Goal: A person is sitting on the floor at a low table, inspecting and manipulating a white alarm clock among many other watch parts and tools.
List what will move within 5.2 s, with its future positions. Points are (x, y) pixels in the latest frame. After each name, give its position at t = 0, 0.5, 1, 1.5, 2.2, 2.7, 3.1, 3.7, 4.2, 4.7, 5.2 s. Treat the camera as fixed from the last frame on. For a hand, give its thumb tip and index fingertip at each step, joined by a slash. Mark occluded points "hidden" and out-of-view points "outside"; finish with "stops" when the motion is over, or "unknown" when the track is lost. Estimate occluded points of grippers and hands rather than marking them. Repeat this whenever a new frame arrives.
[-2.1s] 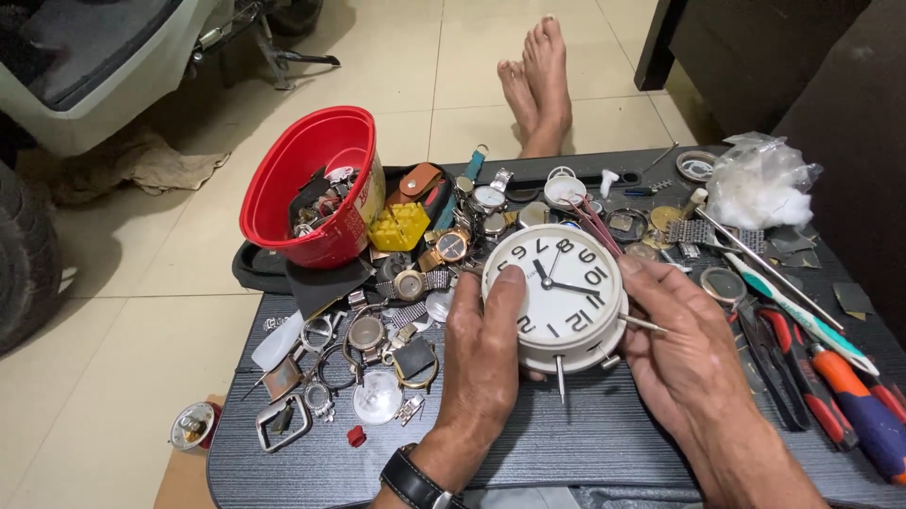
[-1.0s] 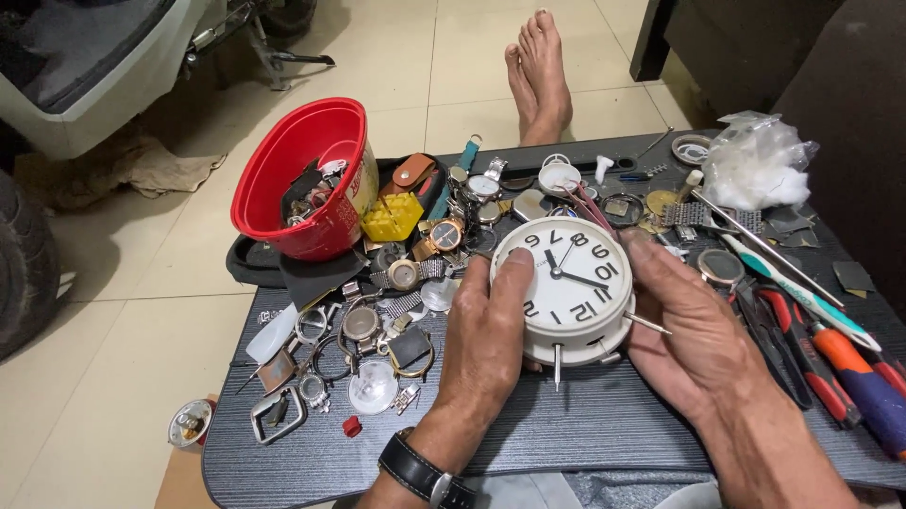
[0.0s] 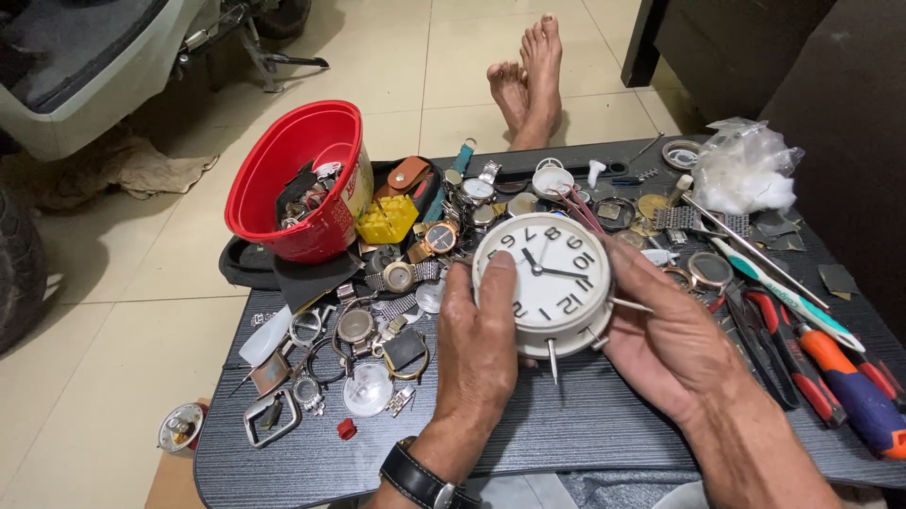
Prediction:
white alarm clock: (542, 283) (539, 278) (536, 278) (534, 272) (530, 265) (528, 266) (536, 267) (535, 271) (545, 278) (552, 289) (560, 294)
left hand: (503, 268)/(506, 280) (494, 268)/(505, 277) (492, 265)/(502, 277) (489, 264)/(497, 280) (516, 268)/(496, 273) (507, 271)/(493, 274) (517, 275)/(495, 272) (504, 271)/(494, 257) (510, 276)/(507, 272) (515, 281)/(510, 257) (524, 283)/(510, 257)
right hand: (617, 263)/(584, 238) (616, 270)/(586, 243) (614, 271)/(596, 242) (607, 270)/(592, 236) (617, 274)/(590, 244) (608, 278)/(598, 245) (614, 268)/(610, 243) (613, 252)/(594, 229) (621, 251)/(599, 238) (622, 251)/(604, 244) (634, 252)/(606, 254)

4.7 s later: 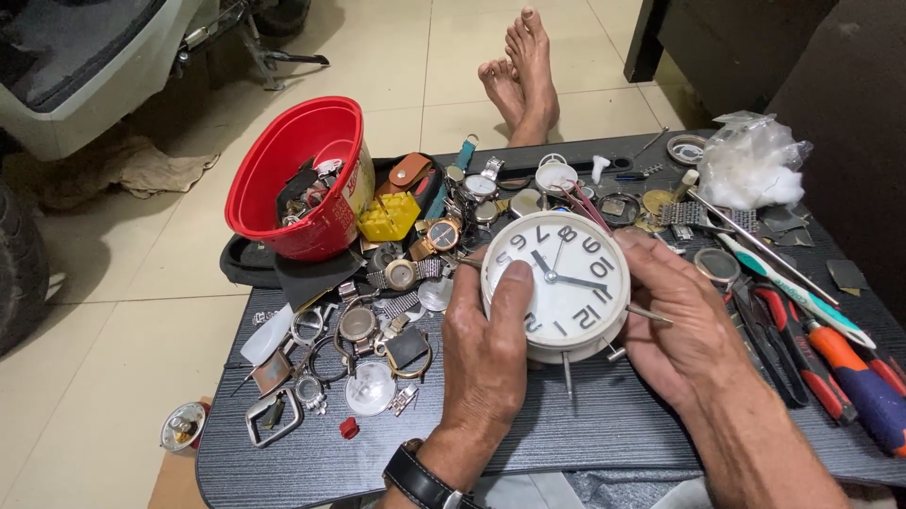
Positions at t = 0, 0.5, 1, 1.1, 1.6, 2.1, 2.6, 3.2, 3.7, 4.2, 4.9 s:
white alarm clock: (555, 284) (563, 290) (568, 292) (568, 291) (575, 299) (558, 287) (585, 311) (559, 291) (552, 279) (566, 289) (586, 311)
left hand: (518, 277)/(512, 253) (527, 278)/(512, 253) (534, 283)/(513, 254) (534, 282)/(511, 251) (540, 287)/(528, 250) (518, 272)/(519, 253) (549, 292)/(541, 254) (517, 275)/(517, 254) (516, 267)/(508, 256) (528, 278)/(515, 252) (545, 286)/(550, 280)
right hand: (626, 245)/(608, 238) (638, 246)/(610, 248) (639, 247)/(616, 245) (638, 246)/(616, 246) (634, 245)/(600, 247) (641, 270)/(610, 265) (630, 249)/(600, 251) (640, 265)/(605, 256) (631, 264)/(591, 253) (639, 253)/(606, 251) (633, 252)/(607, 253)

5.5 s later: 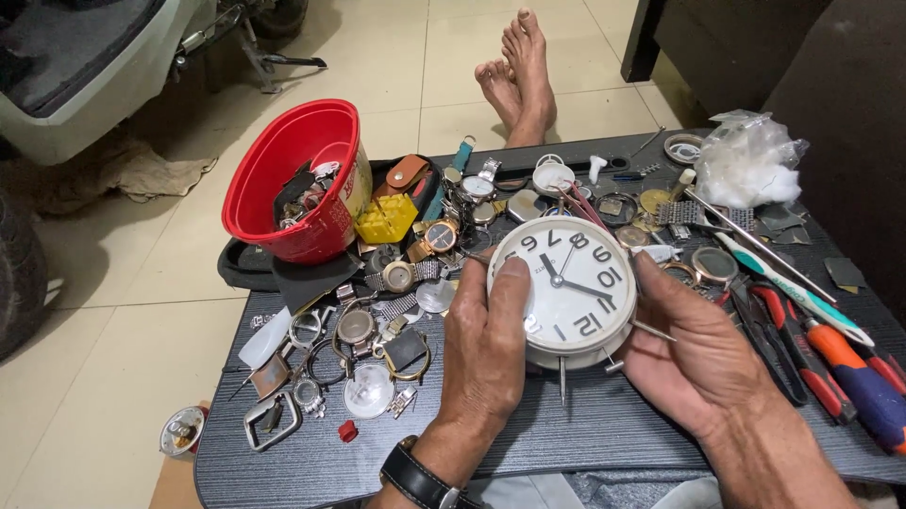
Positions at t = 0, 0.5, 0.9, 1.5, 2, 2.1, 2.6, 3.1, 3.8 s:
white alarm clock: (561, 290) (576, 305) (571, 305) (573, 308) (584, 317) (585, 320) (586, 321) (558, 295) (555, 284)
left hand: (515, 271)/(523, 266) (532, 283)/(533, 259) (527, 285)/(531, 267) (525, 285)/(532, 259) (535, 290)/(545, 304) (539, 292)/(550, 293) (541, 290)/(548, 268) (506, 272)/(523, 297) (516, 269)/(514, 274)
right hand: (645, 273)/(612, 265) (636, 249)/(595, 251) (639, 261)/(598, 256) (631, 255)/(585, 255) (639, 258)/(602, 256) (634, 257)/(607, 255) (638, 258)/(604, 259) (641, 287)/(600, 270) (634, 255)/(604, 237)

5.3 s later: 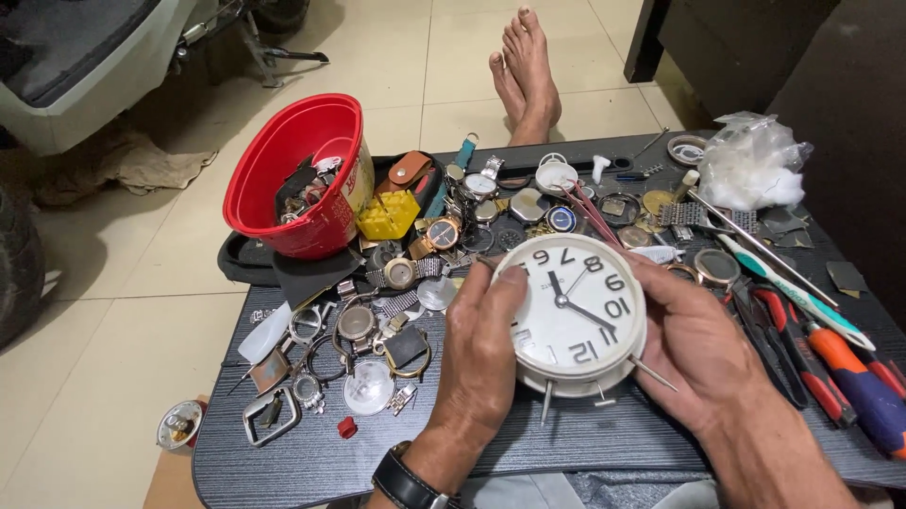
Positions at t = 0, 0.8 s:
white alarm clock: (568, 311) (553, 294)
left hand: (512, 280)/(533, 292) (503, 275)/(513, 272)

